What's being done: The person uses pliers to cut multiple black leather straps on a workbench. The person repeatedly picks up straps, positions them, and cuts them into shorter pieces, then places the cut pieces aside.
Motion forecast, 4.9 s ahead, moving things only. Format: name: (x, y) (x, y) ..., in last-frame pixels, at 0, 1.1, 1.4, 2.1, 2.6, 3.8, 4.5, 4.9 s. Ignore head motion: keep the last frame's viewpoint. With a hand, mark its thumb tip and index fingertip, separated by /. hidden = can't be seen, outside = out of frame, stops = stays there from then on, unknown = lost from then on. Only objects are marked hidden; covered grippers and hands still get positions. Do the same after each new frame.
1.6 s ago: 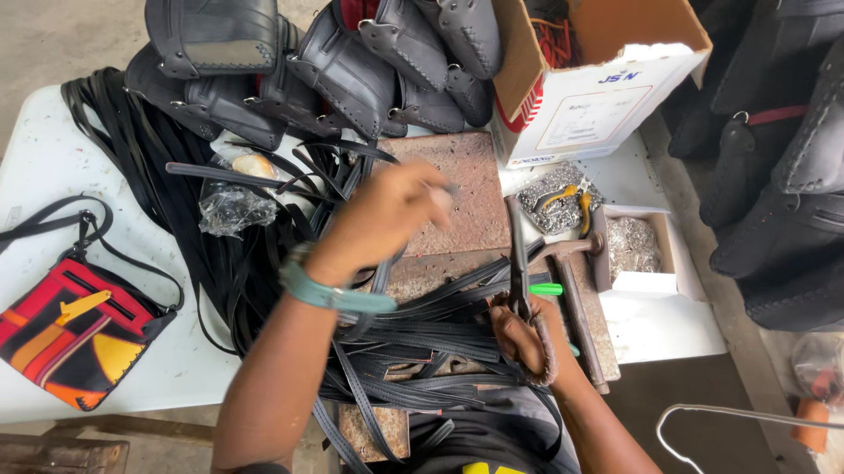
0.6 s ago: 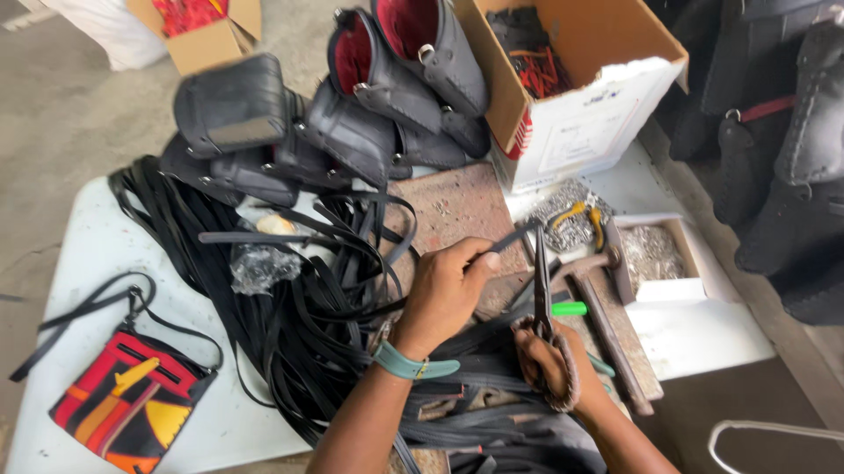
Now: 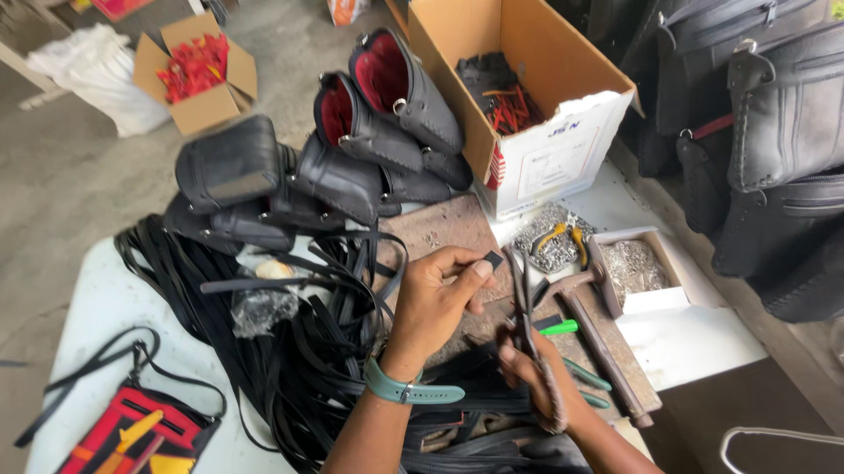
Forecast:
large metal scissors with wrapped handle: (527, 332) (532, 336) (547, 329) (559, 335) (573, 330) (571, 315) stops
clear plastic bag with bread roll: (265, 296) (265, 296) (265, 296) (265, 296) (265, 296) (292, 283) (134, 298) outside
black leather strap: (491, 262) (497, 282) (502, 288) (327, 256) hidden hidden hidden hidden
left hand: (487, 264)/(492, 262) (495, 288)/(493, 283) (493, 288)/(491, 292) (301, 239)/(294, 237) (488, 371)/(478, 365) (288, 277)/(278, 272) (48, 310)/(66, 295) outside
right hand: (499, 351)/(503, 356) (510, 360)/(521, 365) (531, 356)/(540, 354) (536, 350)/(542, 372) (547, 343)/(546, 356) (544, 333)/(546, 349) (551, 330)/(553, 341) (548, 332)/(552, 343)

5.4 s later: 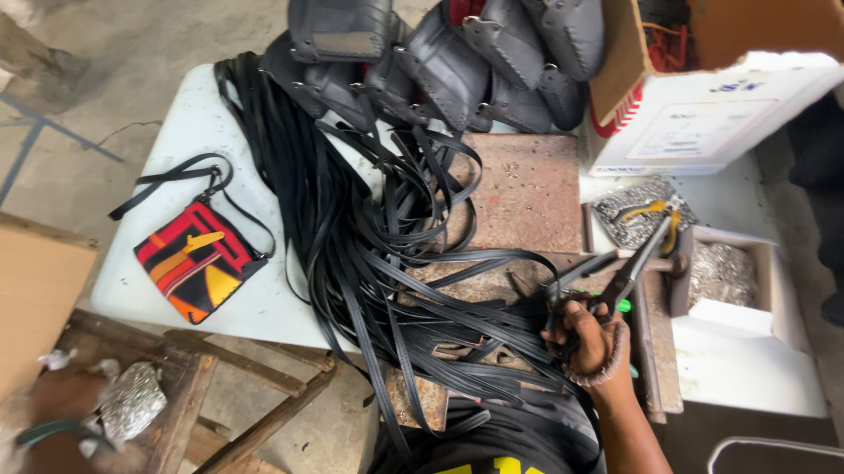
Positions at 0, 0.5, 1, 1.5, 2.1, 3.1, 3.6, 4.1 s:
large metal scissors with wrapped handle: (611, 296) (621, 299) (603, 303) (566, 283) (576, 302) (600, 317) (609, 314) (589, 307)
clear plastic bag with bread roll: (90, 388) (192, 381) stops
black leather strap: hidden hidden (567, 203) (564, 219) (571, 229) (513, 277) (491, 283) hidden
left hand: (101, 373)/(84, 354) (462, 292)/(470, 264) (561, 221)/(564, 231) (565, 223)/(567, 224) (568, 233)/(571, 223) (568, 251)/(564, 254) (481, 194)/(477, 177) (534, 242)/(534, 234)
right hand: (574, 305)/(571, 317) (583, 307)/(577, 318) (569, 305)/(567, 329) (535, 299)/(538, 284) (547, 312)/(555, 321) (576, 334)/(582, 339) (585, 327)/(574, 338) (551, 316)/(560, 330)

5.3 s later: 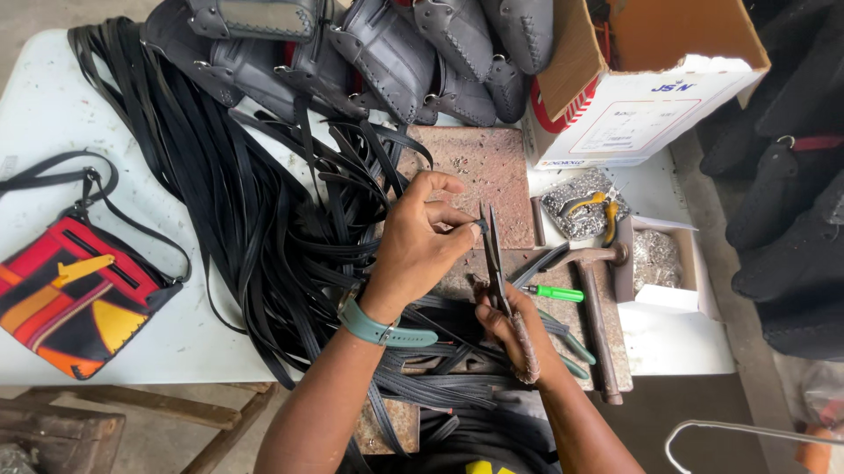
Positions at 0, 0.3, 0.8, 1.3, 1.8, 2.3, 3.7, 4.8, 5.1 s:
large metal scissors with wrapped handle: (500, 290) (504, 287) (515, 292) (547, 283) (570, 283) (570, 292) (529, 280) (543, 293) (552, 289)
black leather strap: (477, 226) (485, 227) (483, 238) (399, 141) hidden hidden hidden hidden hidden
black leather strap: hidden hidden hidden hidden (467, 280) (564, 84) (549, 215) (541, 237) (455, 232)
left hand: (473, 229)/(457, 189) (479, 231)/(465, 193) (474, 234)/(470, 177) (393, 145)/(384, 132) (461, 298)/(452, 294) (517, 131)/(517, 123) (530, 222)/(529, 222) (516, 233)/(508, 240) (465, 167)/(463, 169)
right hand: (476, 307)/(481, 310) (482, 305)/(487, 308) (498, 320)/(511, 318) (521, 296)/(523, 320) (536, 295)/(535, 312) (532, 294)/(527, 313) (500, 295)/(505, 315) (522, 317)/(538, 325) (523, 310)/(530, 331)

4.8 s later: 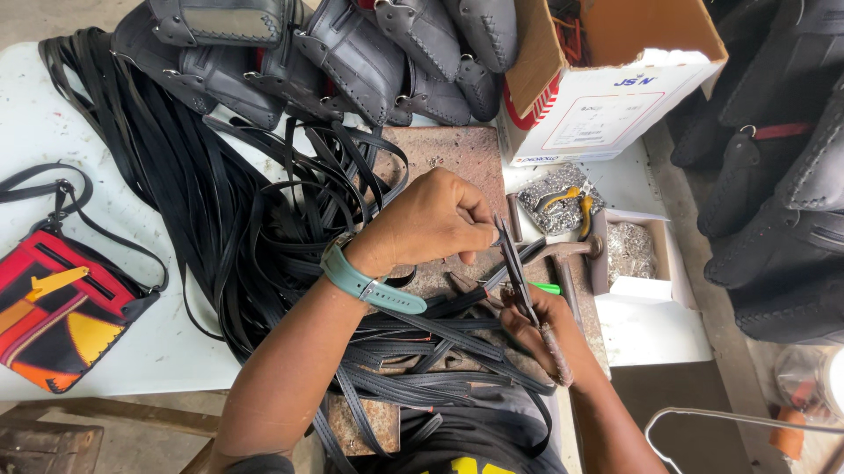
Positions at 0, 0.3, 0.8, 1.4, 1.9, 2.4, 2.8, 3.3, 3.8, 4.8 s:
large metal scissors with wrapped handle: (522, 292) (530, 289) (535, 290) (533, 289) (503, 287) (463, 271) (470, 278) (482, 286) (492, 284) (542, 288)
black leather strap: (497, 240) (416, 238) (424, 232) (424, 232) hidden hidden hidden hidden hidden hidden
black leather strap: hidden hidden hidden (431, 309) (458, 220) (451, 212) (449, 219) (447, 235) (452, 232) hidden
left hand: (487, 235)/(481, 242) (437, 170)/(435, 173) (393, 237)/(389, 232) (416, 313)/(416, 308) (453, 230)/(454, 222) (447, 215)/(442, 211) (447, 219)/(442, 213) (445, 235)/(432, 195) (437, 225)/(426, 186) (392, 222)/(397, 188)
right hand: (502, 317)/(518, 324) (502, 310)/(510, 331) (508, 306)/(514, 331) (506, 305)/(509, 328) (474, 301)/(479, 314) (442, 294)/(447, 298) (449, 301)/(456, 309) (467, 318)/(478, 314) (475, 312)/(486, 321) (515, 302)/(517, 324)

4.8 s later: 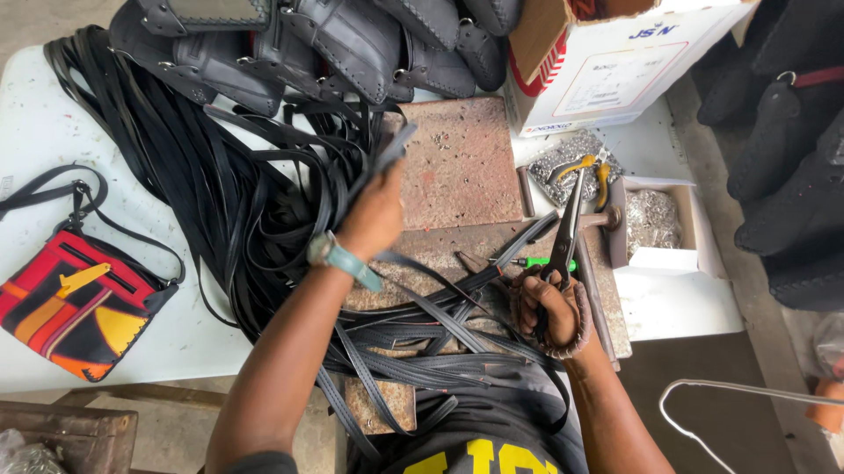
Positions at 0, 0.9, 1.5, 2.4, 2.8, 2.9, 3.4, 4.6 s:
large metal scissors with wrapped handle: (559, 263) (540, 261) (481, 248) (516, 259) (511, 259) (510, 260) (552, 262) (559, 261)
black leather strap: (390, 153) (471, 160) (458, 171) (475, 207) (487, 198) (486, 199) (411, 179) hidden
left hand: (402, 203)/(405, 168) (484, 168)/(485, 151) (455, 176)/(462, 176) (467, 210)/(466, 215) (481, 204)/(481, 205) (478, 204)/(480, 203) (402, 140)/(400, 140) (509, 228)/(509, 227)
right hand: (530, 279)/(533, 300) (516, 277)/(518, 299) (461, 265)/(466, 268) (505, 291)/(517, 284) (494, 291)/(504, 291) (493, 292)/(506, 293) (522, 281)/(530, 305) (530, 282)/(532, 302)

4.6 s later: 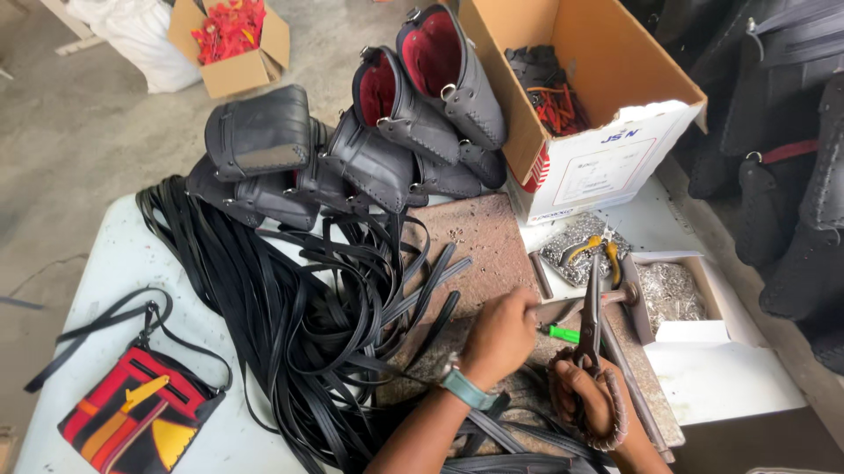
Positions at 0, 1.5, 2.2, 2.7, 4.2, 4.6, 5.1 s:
large metal scissors with wrapped handle: (588, 340) (539, 329) (548, 337) (555, 340) (574, 348) (555, 346) (529, 336)
black leather strap: (554, 303) (510, 263) (515, 278) (522, 284) hidden hidden hidden
black leather strap: hidden hidden hidden hidden (501, 319) (509, 286) (505, 286)
left hand: (532, 310)/(532, 308) (506, 269)/(514, 270) (509, 285)/(510, 287) (517, 291)/(518, 296) (501, 332)/(489, 331) (509, 300)/(511, 294) (503, 291)/(507, 292)
right hand: (563, 364)/(568, 386) (514, 350)/(519, 346) (527, 368)/(540, 372) (534, 364)/(540, 373) (545, 373)/(558, 398) (527, 362)/(537, 375) (505, 359)/(511, 362)

